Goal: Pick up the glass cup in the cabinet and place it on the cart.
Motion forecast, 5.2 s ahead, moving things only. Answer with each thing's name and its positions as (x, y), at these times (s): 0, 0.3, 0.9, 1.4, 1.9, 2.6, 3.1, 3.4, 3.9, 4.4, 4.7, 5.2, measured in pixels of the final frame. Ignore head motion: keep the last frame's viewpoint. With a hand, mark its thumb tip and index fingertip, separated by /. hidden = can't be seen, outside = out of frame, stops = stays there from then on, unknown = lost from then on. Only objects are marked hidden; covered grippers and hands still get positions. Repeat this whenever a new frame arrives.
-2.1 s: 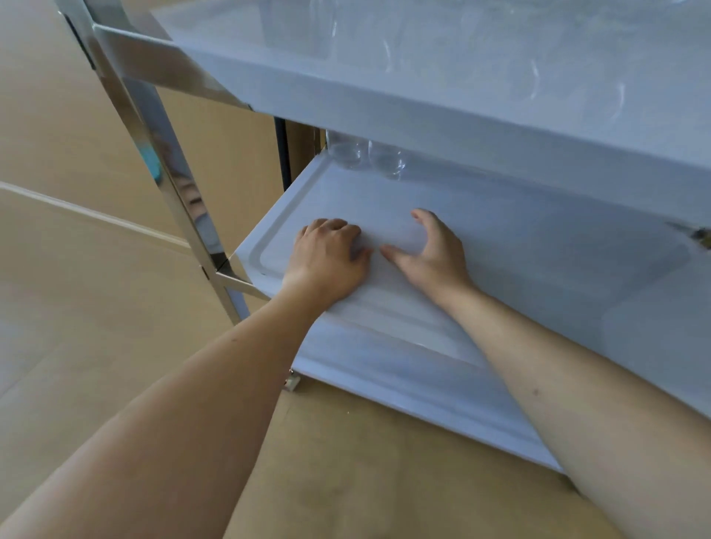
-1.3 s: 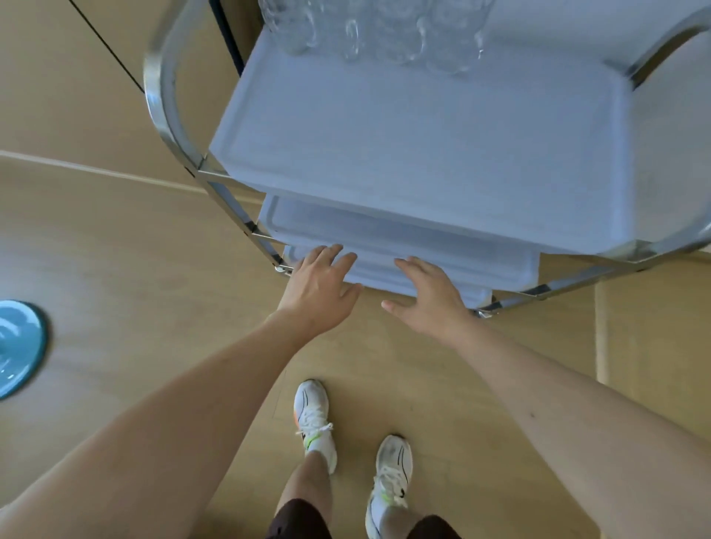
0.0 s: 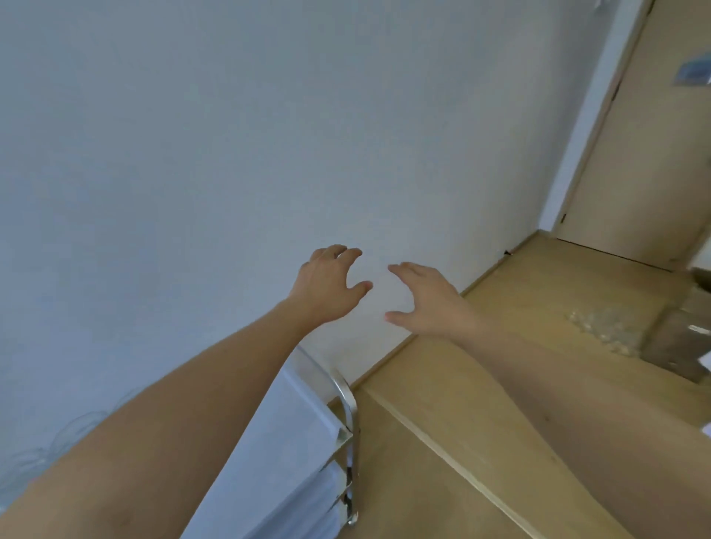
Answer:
left hand: (369, 280)/(355, 249) (437, 285)/(431, 252) (563, 269)/(564, 241) (656, 259)/(657, 236) (702, 245)/outside outside outside outside outside outside outside outside
right hand: (384, 312)/(392, 261) (446, 305)/(465, 260) (566, 287)/(588, 253) (654, 276)/(677, 248) (696, 263)/outside outside outside outside outside outside outside outside

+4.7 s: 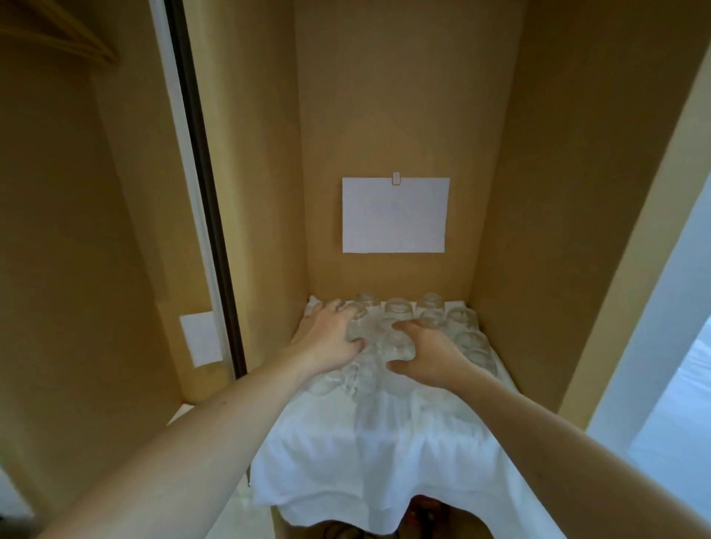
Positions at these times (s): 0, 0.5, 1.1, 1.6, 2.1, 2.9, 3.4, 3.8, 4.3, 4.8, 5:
tall clear glass tumbler: (366, 303) (366, 303) (366, 303) (370, 304) (364, 257) (367, 190) (364, 196) (400, 229) (616, 268) outside outside
dimpled glass mug with handle: (398, 311) (398, 311) (398, 311) (396, 312) (396, 283) (429, 213) (439, 235) (484, 265) (710, 339) outside outside
left hand: (367, 339)/(361, 309) (369, 306)/(366, 285) (379, 313)/(375, 287) (378, 320)/(378, 298) (369, 266)/(373, 241) (382, 209)/(343, 183) (381, 205)/(342, 187) (434, 248)/(390, 214) (680, 262)/(605, 238) outside outside
right hand: (385, 363)/(394, 322) (396, 313)/(402, 288) (401, 314)/(387, 291) (396, 325)/(381, 306) (390, 283)/(390, 260) (436, 203)/(425, 209) (438, 223)/(425, 234) (473, 252)/(464, 253) outside/(679, 319) outside unknown

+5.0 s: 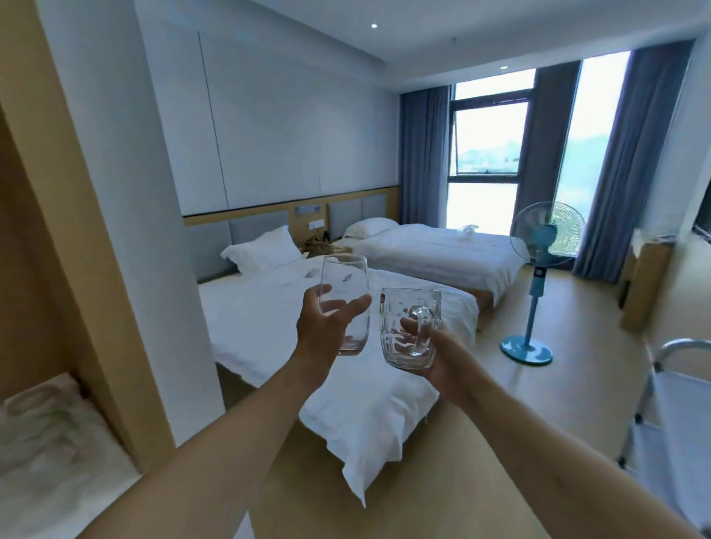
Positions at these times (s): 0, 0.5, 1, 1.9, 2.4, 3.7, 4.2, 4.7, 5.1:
tall clear glass tumbler: (344, 303) (458, 302) (506, 289) (540, 290) (568, 292) (683, 358) outside outside outside
dimpled glass mug with handle: (409, 328) (519, 332) (555, 316) (577, 317) (604, 314) (683, 378) outside outside outside
left hand: (368, 292)/(336, 283) (480, 298)/(451, 289) (525, 288)/(505, 280) (555, 286)/(542, 284) (582, 288)/(569, 289) (691, 353)/(694, 362) outside outside outside
right hand: (413, 334)/(398, 320) (512, 333)/(514, 316) (540, 301)/(553, 305) (567, 304)/(581, 305) (596, 298)/(604, 302) (675, 354)/(695, 371) outside outside outside

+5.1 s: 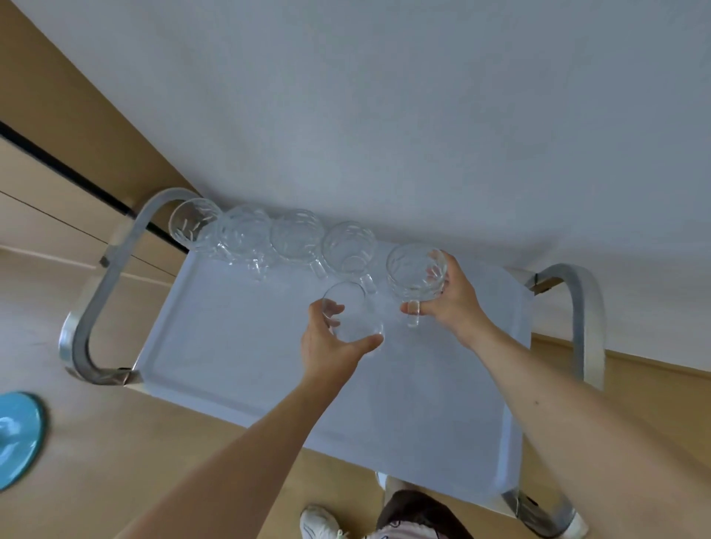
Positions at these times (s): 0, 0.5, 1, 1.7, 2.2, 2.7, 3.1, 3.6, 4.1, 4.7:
tall clear glass tumbler: (353, 315) (350, 317) (348, 331) (234, 386) (201, 459) outside (272, 522) (308, 434) (325, 404) (334, 387)
dimpled glass mug with handle: (416, 278) (406, 265) (408, 258) stops
left hand: (382, 337)/(340, 307) (379, 343)/(340, 307) (374, 360)/(337, 321) (259, 425)/(221, 376) (226, 495)/(186, 450) outside outside/(265, 503) (325, 449)/(302, 425) (340, 417)/(314, 388) (315, 406)/(299, 381)
right hand: (400, 311)/(425, 253) (401, 305)/(415, 248) (421, 309)/(442, 263) (322, 415)/(360, 359) (293, 486)/(328, 427) outside/(334, 517) (325, 527)/(346, 475) (345, 435)/(361, 402) (341, 417)/(356, 386) (326, 412)/(348, 383)

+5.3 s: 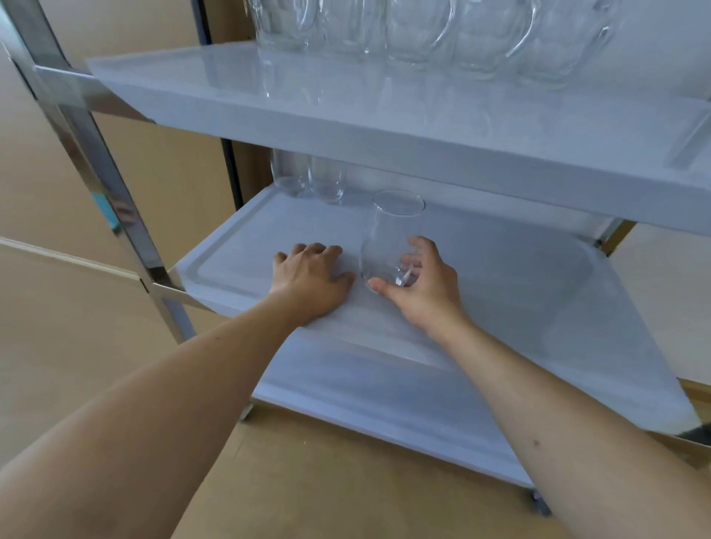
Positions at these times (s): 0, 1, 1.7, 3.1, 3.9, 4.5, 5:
tall clear glass tumbler: (391, 240) (367, 174) (368, 171) hidden hidden hidden hidden
left hand: (352, 269)/(338, 256) (347, 252)/(333, 249) (353, 253)/(335, 248) (339, 288)/(331, 281) unknown
right hand: (366, 282)/(406, 239) (346, 196)/(381, 175) (347, 194)/(383, 188) (384, 305)/(413, 280) unknown

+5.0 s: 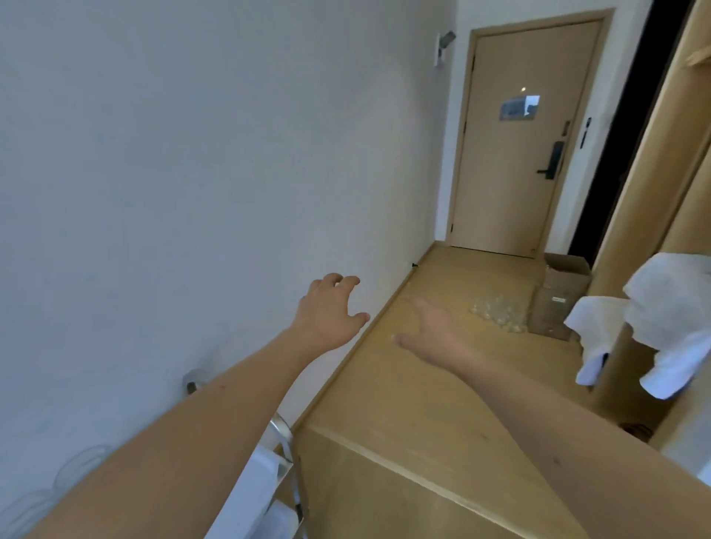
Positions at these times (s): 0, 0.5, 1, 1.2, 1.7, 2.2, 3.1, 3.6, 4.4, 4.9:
left hand: (366, 311)/(354, 276) (481, 277)/(475, 247) (530, 251)/(526, 227) (533, 249)/(530, 227) (538, 226)/(540, 209) (547, 221)/(554, 205) (643, 216)/(659, 203) (680, 223)/(700, 214) outside outside
right hand: (392, 335)/(407, 292) (496, 291)/(514, 262) (536, 265)/(553, 242) (542, 261)/(552, 242) (539, 244)/(558, 230) (551, 238)/(579, 226) (643, 231)/(681, 222) (675, 238)/outside outside outside

